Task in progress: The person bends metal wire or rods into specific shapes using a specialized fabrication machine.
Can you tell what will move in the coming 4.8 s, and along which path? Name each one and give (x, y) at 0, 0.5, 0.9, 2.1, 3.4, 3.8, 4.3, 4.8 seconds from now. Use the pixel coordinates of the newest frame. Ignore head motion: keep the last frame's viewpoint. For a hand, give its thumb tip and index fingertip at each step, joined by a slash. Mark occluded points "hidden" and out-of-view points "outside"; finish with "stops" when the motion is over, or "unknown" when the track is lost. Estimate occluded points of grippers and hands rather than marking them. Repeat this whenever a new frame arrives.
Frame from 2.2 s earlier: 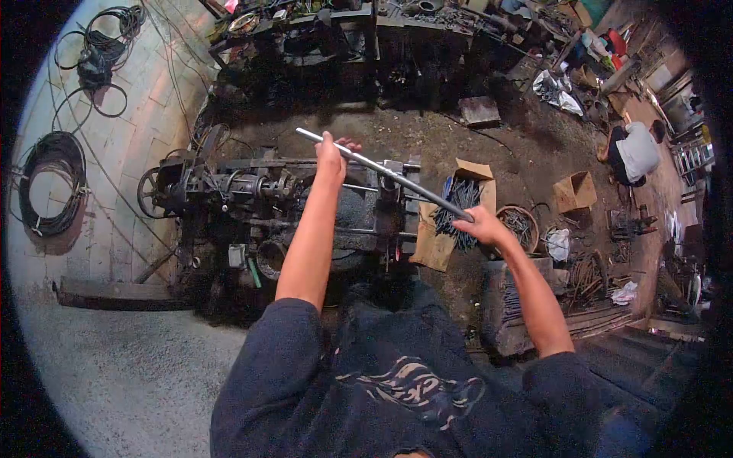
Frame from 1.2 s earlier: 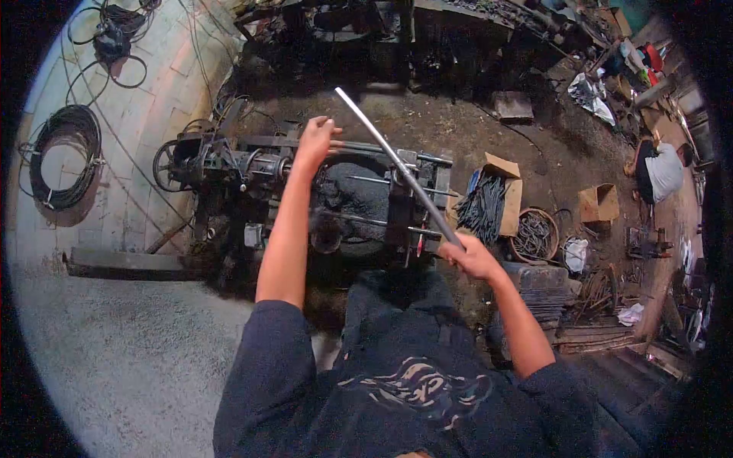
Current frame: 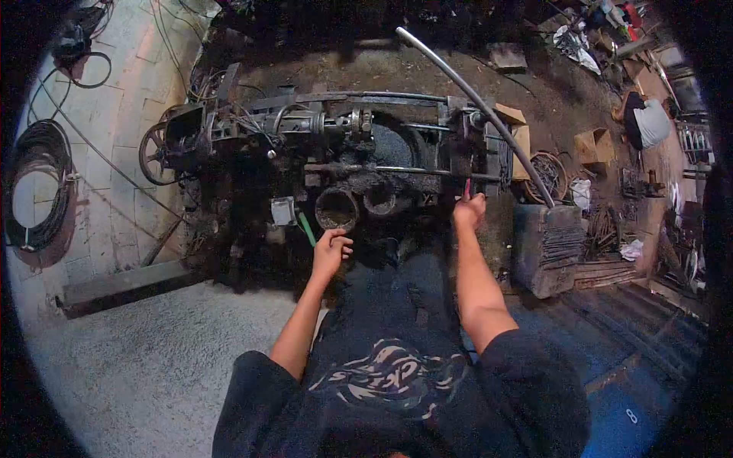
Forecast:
pink toothbrush: (467, 188) (480, 192) (372, 232) (345, 237) (422, 163) (434, 152) (408, 148) (429, 165)
left hand: (339, 236)/(344, 232) (332, 231)/(333, 227) (316, 218)/(319, 220) (311, 220)/(322, 218) (315, 219)/(318, 221) stops
right hand: (465, 196)/(473, 196) (479, 208)/(480, 211) (397, 248)/(400, 245) (360, 264)/(363, 251) (422, 188)/(425, 194) (436, 167)/(441, 173) (410, 163)/(418, 172) (436, 163)/(420, 159)

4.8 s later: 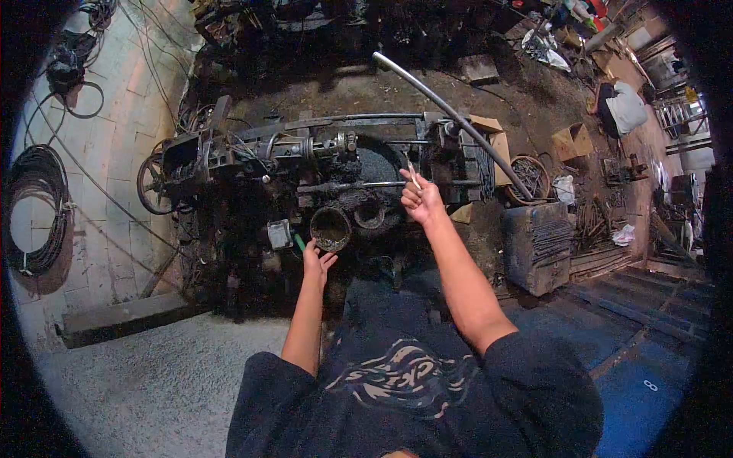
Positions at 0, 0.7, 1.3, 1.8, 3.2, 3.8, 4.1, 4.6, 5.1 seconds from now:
pink toothbrush: (412, 175) (364, 164) (359, 155) (360, 173) (362, 170) (387, 190) (461, 217) (447, 201) (449, 201)
right hand: (418, 173)/(403, 171) (366, 172)/(361, 175) (358, 159)/(355, 166) (362, 178)/(357, 186) (364, 178)/(356, 180) (399, 205)/(396, 203) (463, 230)/(463, 229) (440, 214)/(437, 219) (436, 239)/(434, 242)

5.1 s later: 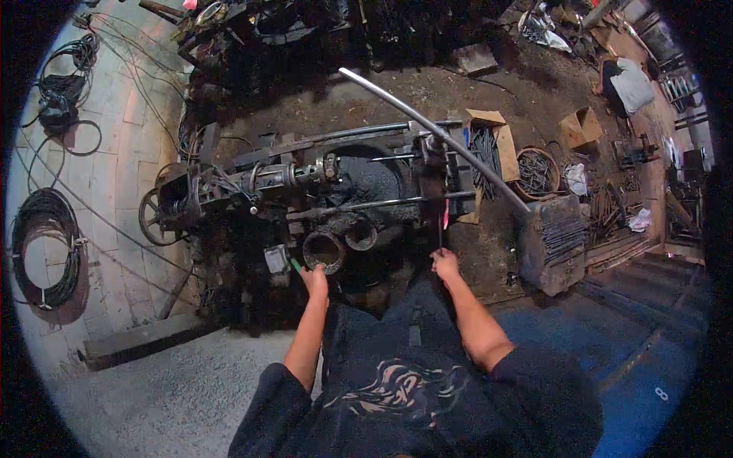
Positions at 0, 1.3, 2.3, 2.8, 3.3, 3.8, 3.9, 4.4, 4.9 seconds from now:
thin dark metal rod: (441, 236) (192, 241) (166, 242) (170, 241) (158, 250) (152, 248) (154, 249) (162, 245) (158, 252)
spoked pulley wheel: (159, 215) (147, 220) (157, 214) (157, 216) (158, 215) (161, 216) (161, 216) (158, 216) (143, 221)
left hand: (319, 264)/(302, 264) (136, 225)/(130, 222) (138, 226)/(140, 229) (138, 224)/(139, 228) (138, 218)/(137, 221) (138, 212)/(139, 215) (140, 219)/(140, 221) (140, 224)/(139, 226) (133, 234)/(124, 228)
right hand: (434, 254)/(431, 257) (188, 246)/(191, 233) (164, 242)/(164, 236) (165, 244)/(170, 231) (156, 246)/(154, 243) (150, 241)/(149, 241) (152, 242)/(151, 244) (159, 242)/(161, 236) (156, 265)/(163, 268)

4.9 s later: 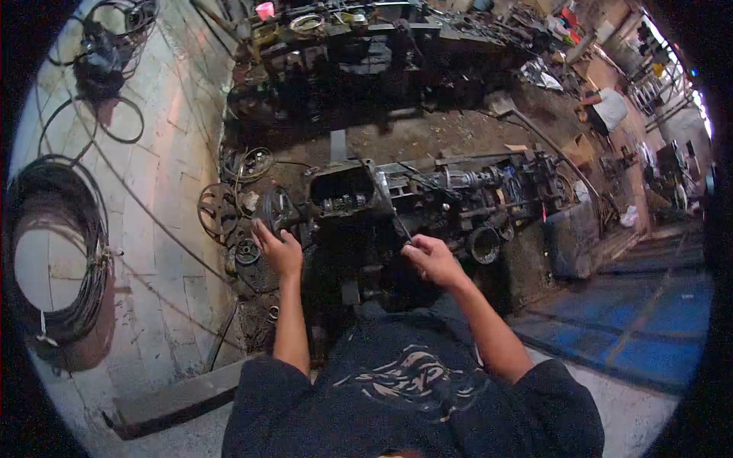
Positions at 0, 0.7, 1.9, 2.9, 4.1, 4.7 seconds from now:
long steel lever bar: (561, 152) (561, 152) (552, 155) (549, 155) stops
thin dark metal rod: (405, 232) (544, 239) hidden hidden hidden hidden
left hand: (279, 230)/(260, 220) (468, 278)/(455, 278) (469, 243)/(464, 253) (461, 249)/(457, 253) stops
right hand: (407, 248)/(405, 254) (547, 254)/(545, 264) (583, 180)/(582, 189) stops

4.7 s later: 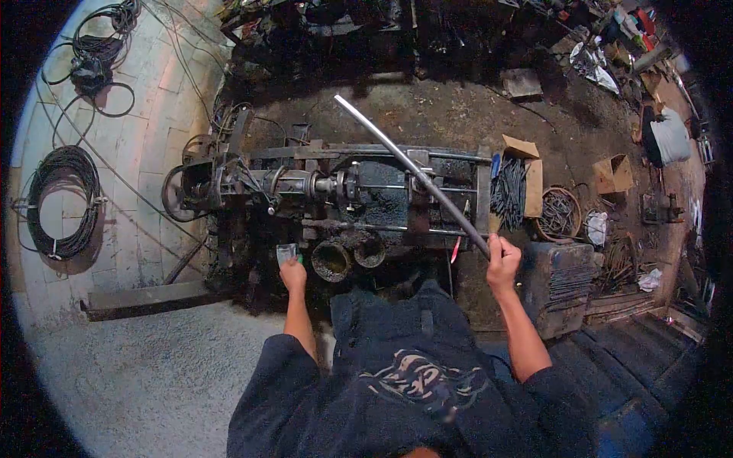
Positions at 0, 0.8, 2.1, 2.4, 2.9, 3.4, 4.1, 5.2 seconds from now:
left hand: (292, 258)/(296, 258) (306, 179)/(302, 169) (318, 156)/(322, 155) (317, 155)/(321, 154) (317, 158)/(321, 157) (318, 155)/(322, 153) (293, 236)/(286, 227) (286, 252)/(292, 257)
right hand: (495, 237)/(497, 255) (469, 213)/(454, 212) (421, 162)/(418, 168) (420, 158)/(416, 166) (421, 158)/(416, 168) (420, 158)/(414, 168) (437, 235)/(438, 231) (460, 240)/(467, 216)

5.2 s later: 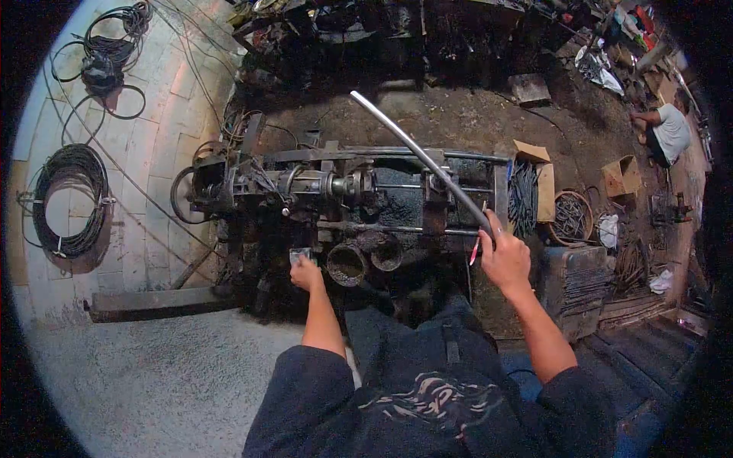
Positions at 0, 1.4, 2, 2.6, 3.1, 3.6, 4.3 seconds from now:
right hand: (484, 234)/(491, 210) (486, 235)/(495, 232) (486, 235)/(494, 229) (485, 236)/(494, 225) (485, 236)/(497, 231) (491, 246)/(503, 244) (492, 246)/(504, 243)

